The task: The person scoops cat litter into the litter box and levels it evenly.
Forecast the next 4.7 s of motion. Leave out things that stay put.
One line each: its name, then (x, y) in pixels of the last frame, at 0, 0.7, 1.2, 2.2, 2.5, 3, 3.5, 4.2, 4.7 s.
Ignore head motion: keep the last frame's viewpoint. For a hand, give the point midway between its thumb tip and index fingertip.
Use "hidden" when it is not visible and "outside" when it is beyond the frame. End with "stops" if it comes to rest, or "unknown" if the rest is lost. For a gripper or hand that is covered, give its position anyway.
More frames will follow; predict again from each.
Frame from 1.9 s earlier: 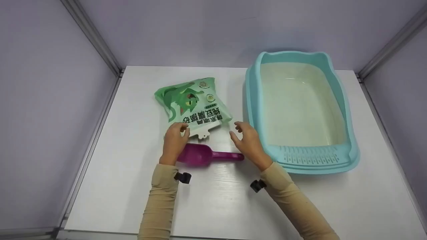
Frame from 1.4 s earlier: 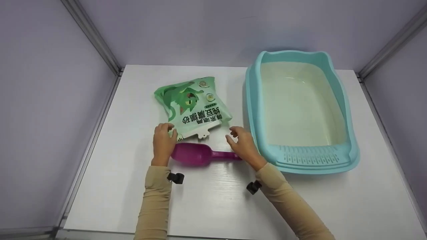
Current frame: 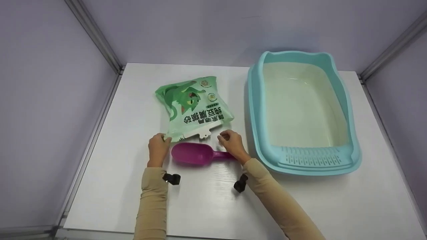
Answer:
white bag clip: (204, 130) (204, 130) (203, 129) (203, 130) (204, 130) (208, 132) (213, 133) (218, 134) (223, 136)
right hand: (220, 135) (212, 134) (210, 133) (209, 135) (209, 136) (214, 138) (219, 138) (224, 137) (229, 141)

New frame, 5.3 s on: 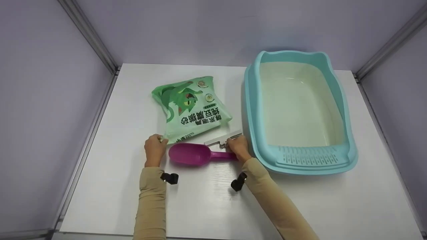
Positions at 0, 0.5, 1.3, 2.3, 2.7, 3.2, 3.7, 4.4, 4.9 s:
left hand: (166, 138) (166, 138) (168, 134) (186, 124) (193, 124) (198, 130) stops
right hand: (228, 142) (230, 142) (228, 136) (212, 131) (209, 129) (208, 130) (211, 134) (211, 139) (210, 139)

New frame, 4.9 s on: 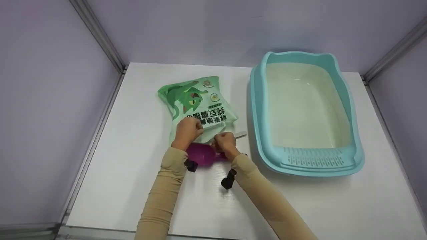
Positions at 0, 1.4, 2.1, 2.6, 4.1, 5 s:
left hand: (203, 129) (200, 123) stops
right hand: (215, 138) (216, 138) (219, 141) (218, 142) (225, 154) (229, 159)

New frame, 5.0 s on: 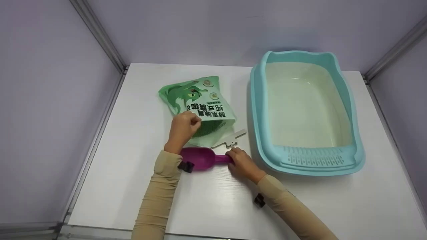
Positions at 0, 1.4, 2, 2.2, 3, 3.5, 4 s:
purple plastic scoop: (205, 159) (211, 157) (218, 149) (220, 149) (215, 144) (210, 139) (206, 135)
right hand: (228, 158) (239, 166) (241, 163) (240, 161) (228, 156) (221, 150) (216, 147)

